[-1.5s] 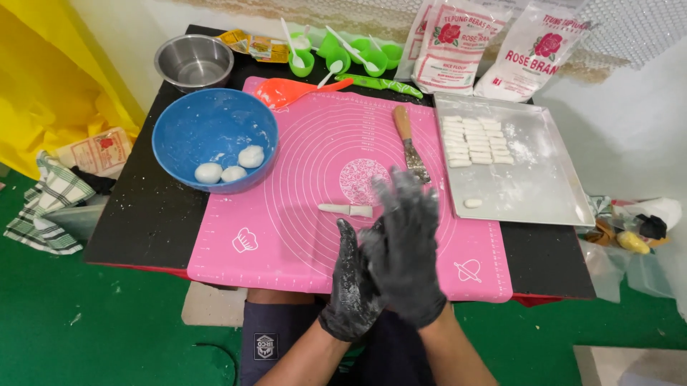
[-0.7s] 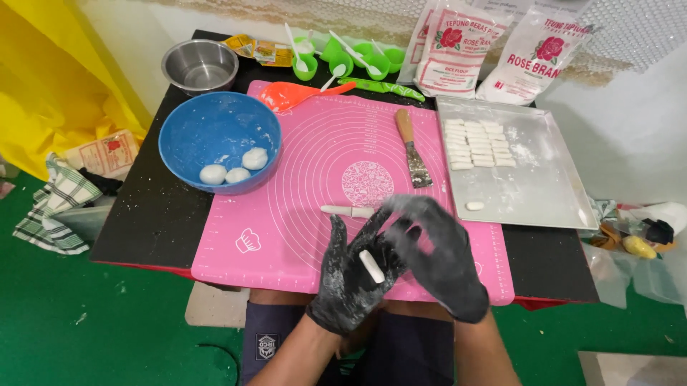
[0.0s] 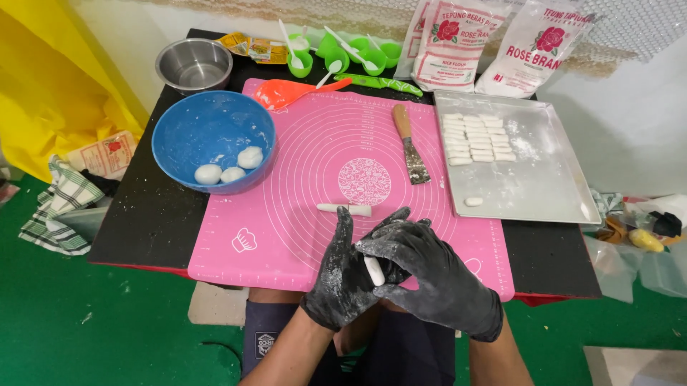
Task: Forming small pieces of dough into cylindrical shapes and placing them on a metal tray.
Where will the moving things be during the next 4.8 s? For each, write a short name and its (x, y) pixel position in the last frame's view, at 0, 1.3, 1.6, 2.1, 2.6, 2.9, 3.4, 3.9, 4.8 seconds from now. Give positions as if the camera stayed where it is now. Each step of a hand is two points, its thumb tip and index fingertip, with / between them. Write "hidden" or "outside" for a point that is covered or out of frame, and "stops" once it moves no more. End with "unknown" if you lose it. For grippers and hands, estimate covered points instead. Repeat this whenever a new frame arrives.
small white dough cylinder: (375, 270) hidden hidden (364, 261) (363, 258) (365, 263) (381, 277) stops
left hand: (343, 211)/(407, 211) (349, 223)/(386, 195) (348, 222)/(386, 196) (332, 211)/(384, 198) (319, 210)/(378, 189) (321, 211)/(385, 191) (346, 210)/(391, 203) (343, 207)/(385, 197) (335, 221)/(385, 208)
right hand: (374, 285)/(372, 247) (379, 271)/(377, 257) (380, 271)/(375, 257) (378, 273)/(382, 258) (379, 268)/(379, 254) (391, 245)/(393, 230) (367, 245)/(367, 181) (350, 251)/(347, 194) (352, 236)/(358, 184)

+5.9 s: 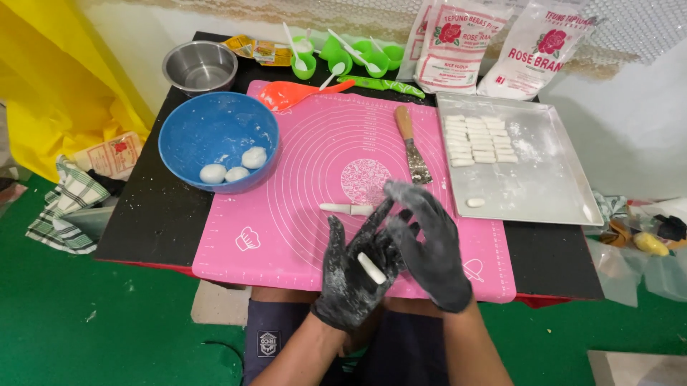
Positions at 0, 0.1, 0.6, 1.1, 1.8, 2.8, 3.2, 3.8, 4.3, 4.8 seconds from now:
small white dough cylinder: (371, 268) (366, 264) (369, 269) (376, 277) (376, 280) (371, 269) (374, 271) (378, 275) (357, 242) (380, 234)
left hand: (334, 212)/(388, 201) (333, 212)/(388, 200) (338, 216)/(398, 202) (347, 218)/(409, 215) (351, 220)/(412, 219) (335, 217)/(393, 198) (352, 236)/(405, 220) (332, 221)/(395, 206) (316, 191)/(340, 176) (359, 206)/(382, 180)
right hand: (383, 227)/(387, 195) (374, 259)/(379, 227) (383, 283)/(380, 261) (378, 296)/(384, 255) (377, 297)/(379, 259) (388, 275)/(385, 247) (378, 240)/(373, 198) (383, 225)/(378, 190) (349, 252)/(362, 226) (375, 238)/(385, 226)

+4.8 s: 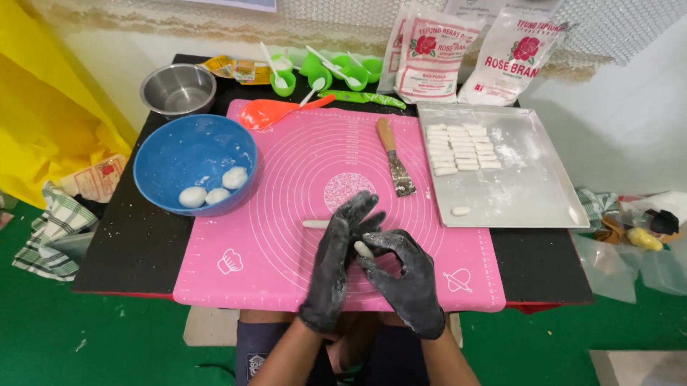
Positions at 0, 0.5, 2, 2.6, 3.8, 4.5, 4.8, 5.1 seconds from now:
small white dough cylinder: (364, 250) (376, 240) (371, 237) (370, 239) (362, 236) (335, 268) (365, 297) (373, 301)
left hand: (340, 222)/(364, 194) (365, 240)/(371, 223) (372, 245)/(370, 227) (370, 244)/(369, 228) (362, 240)/(363, 219) (298, 229)/(344, 202) (322, 245)/(382, 219) (330, 252)/(383, 228)
right hand: (359, 253)/(368, 241) (378, 245)/(382, 227) (379, 247)/(391, 225) (379, 248)/(385, 230) (367, 251)/(375, 233) (344, 285)/(344, 266) (387, 246)/(391, 211) (363, 256)/(372, 200)

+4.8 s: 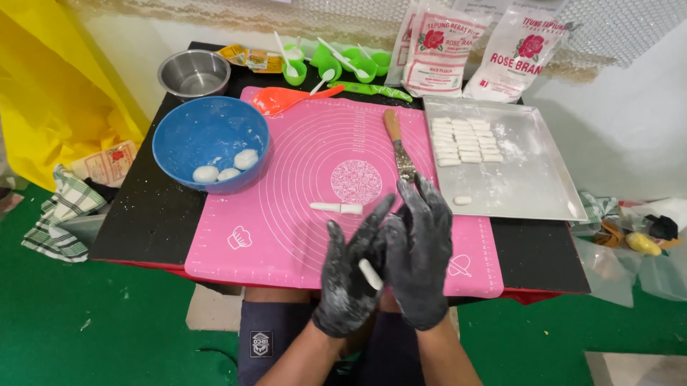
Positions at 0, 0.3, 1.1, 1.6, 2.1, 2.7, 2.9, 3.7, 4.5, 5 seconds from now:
small white dough cylinder: (370, 273) (378, 277) hidden hidden (381, 275) (377, 282) (380, 284) (379, 286) (372, 281) (373, 285)
left hand: (331, 223)/(389, 201) (338, 232)/(389, 211) (332, 227)/(390, 206) (334, 226)/(394, 207) (335, 224)/(393, 206) (343, 217)/(398, 205) (332, 211)/(370, 204) (348, 225)/(410, 223) (344, 222)/(405, 218) (342, 224)/(400, 216)
right hand: (394, 221)/(399, 189) (371, 229)/(381, 178) (349, 245)/(347, 192) (334, 256)/(348, 191) (383, 208)/(386, 172) (382, 298)/(374, 258) (384, 295)/(368, 257) (382, 298)/(370, 261) (370, 298)/(364, 259) (372, 305)/(365, 261)

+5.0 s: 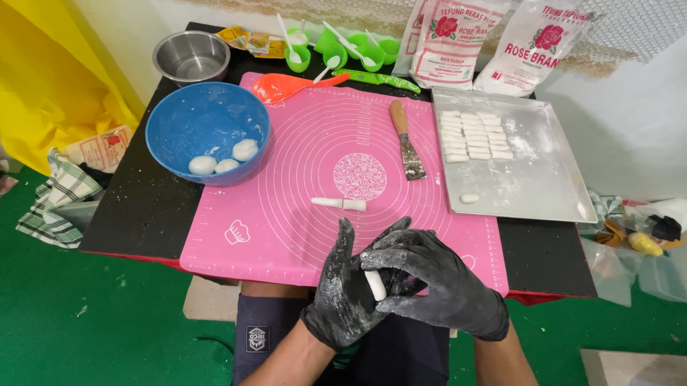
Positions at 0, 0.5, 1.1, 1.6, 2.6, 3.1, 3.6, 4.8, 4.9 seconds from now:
small white dough cylinder: (376, 284) (379, 286) (366, 272) (363, 264) (341, 260) (360, 268) (359, 274) hidden hidden
left hand: (345, 219)/(406, 213) (344, 227)/(403, 214) (329, 218)/(392, 203) (312, 213)/(374, 187) (305, 214)/(366, 184) (318, 228)/(369, 193) (325, 246)/(351, 205) (358, 214)/(372, 193) (359, 213)/(374, 193)
right hand: (374, 305)/(369, 260) (375, 279)/(377, 255) (378, 285)/(380, 260) (386, 275)/(389, 246) (350, 326)/(347, 265) (356, 282)/(364, 250) (357, 285)/(362, 264) (497, 150)/(503, 139) (496, 149)/(497, 139)

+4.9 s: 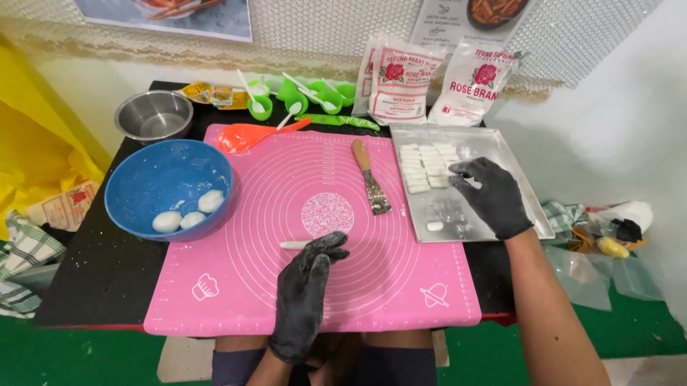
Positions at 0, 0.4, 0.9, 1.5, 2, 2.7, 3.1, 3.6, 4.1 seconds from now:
right hand: (452, 179)/(452, 169) (445, 190)/(441, 181) (443, 192)/(442, 182) (444, 190)/(443, 185) (450, 192)/(447, 184) (456, 192)/(447, 184) (454, 191)/(446, 185) (440, 191)/(444, 188) (455, 181)/(455, 174)

